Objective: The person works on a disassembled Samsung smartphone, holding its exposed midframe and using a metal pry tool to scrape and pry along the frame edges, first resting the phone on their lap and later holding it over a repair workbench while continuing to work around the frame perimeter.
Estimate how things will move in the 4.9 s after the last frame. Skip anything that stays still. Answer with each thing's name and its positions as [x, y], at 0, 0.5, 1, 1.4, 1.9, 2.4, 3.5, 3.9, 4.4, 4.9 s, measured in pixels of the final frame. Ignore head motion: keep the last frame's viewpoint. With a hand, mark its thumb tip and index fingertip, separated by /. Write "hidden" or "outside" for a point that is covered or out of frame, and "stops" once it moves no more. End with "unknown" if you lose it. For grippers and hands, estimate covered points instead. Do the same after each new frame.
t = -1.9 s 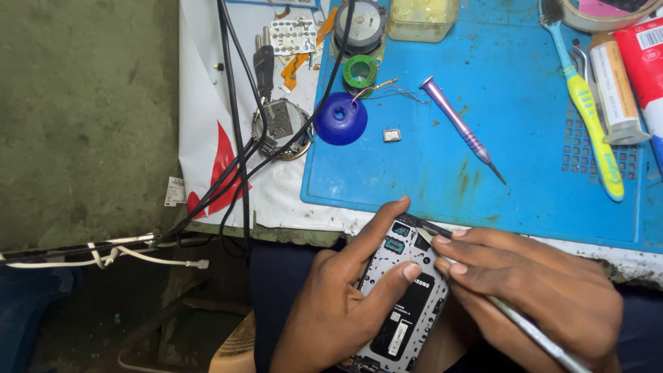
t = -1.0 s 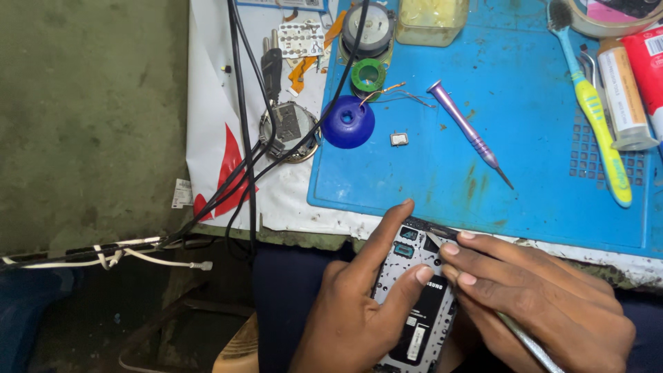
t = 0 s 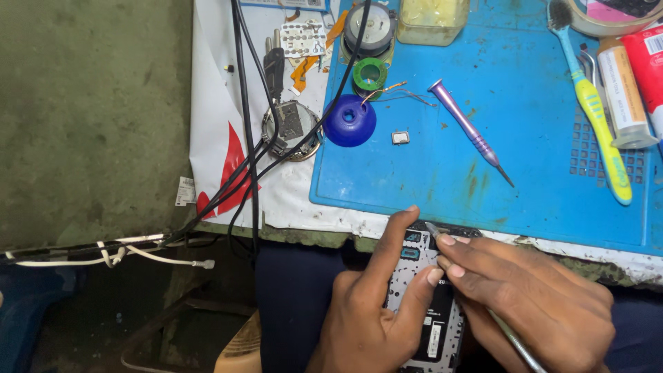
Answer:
disassembled Samsung smartphone: [427, 303] [426, 299] [430, 304] [426, 299] [431, 301] [428, 298] [578, 301] [572, 292] [556, 274] [559, 274]
silver metal pry tool: [495, 314] [499, 308] [505, 309] [497, 311] [497, 314] [491, 309] outside outside outside outside
left hand: [429, 274]/[410, 209] [429, 270]/[404, 205] [431, 272]/[410, 211] [427, 270]/[406, 209] [430, 272]/[406, 213] [427, 268]/[404, 208] [524, 244]/[531, 223] [527, 214]/[531, 203] [523, 206]/[533, 166] [559, 187]/[553, 171]
right hand: [450, 274]/[459, 260] [450, 279]/[462, 263] [450, 276]/[463, 255] [449, 278]/[460, 264] [445, 273]/[461, 256] [441, 272]/[456, 261] [609, 229]/[585, 231] [601, 217]/[577, 232] [608, 212]/[586, 225] [623, 212]/[594, 215]

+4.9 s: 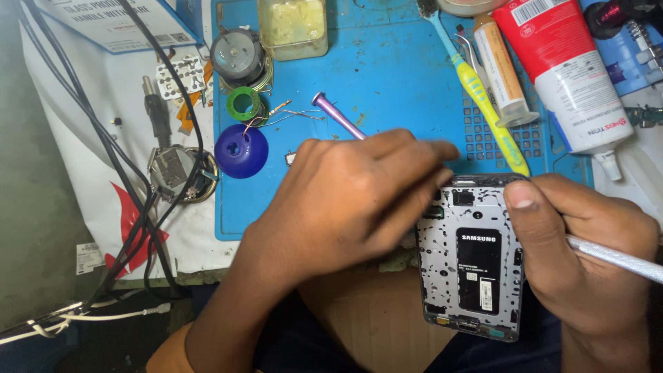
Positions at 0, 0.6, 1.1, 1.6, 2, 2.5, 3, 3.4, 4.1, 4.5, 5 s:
disassembled Samsung smartphone: [472, 258] [473, 255] [473, 253] [471, 251] [468, 248] [494, 249] [490, 247] [505, 235] [500, 234] [507, 233] [510, 232]
silver metal pry tool: [606, 255] [607, 253] [617, 253] [616, 248] [624, 248] [630, 244] [604, 266] [644, 270] [622, 270] [637, 266] [642, 265]
left hand: [436, 180]/[430, 164] [423, 191]/[434, 150] [442, 173]/[444, 149] [429, 152]/[425, 144] [409, 116]/[363, 167] [464, 172]/[478, 151] [438, 194]/[467, 152] [471, 167]/[472, 156] [469, 160]/[471, 153] [462, 158]/[480, 138] [453, 160]/[480, 140]
right hand: [516, 187]/[499, 192] [505, 182]/[494, 200] [512, 177]/[493, 189] [513, 176]/[498, 187] [518, 178]/[505, 202] [533, 185]/[508, 183] [514, 202]/[501, 156] [550, 193]/[539, 143] [543, 191]/[542, 140] [547, 186]/[552, 135] [552, 187]/[558, 137]

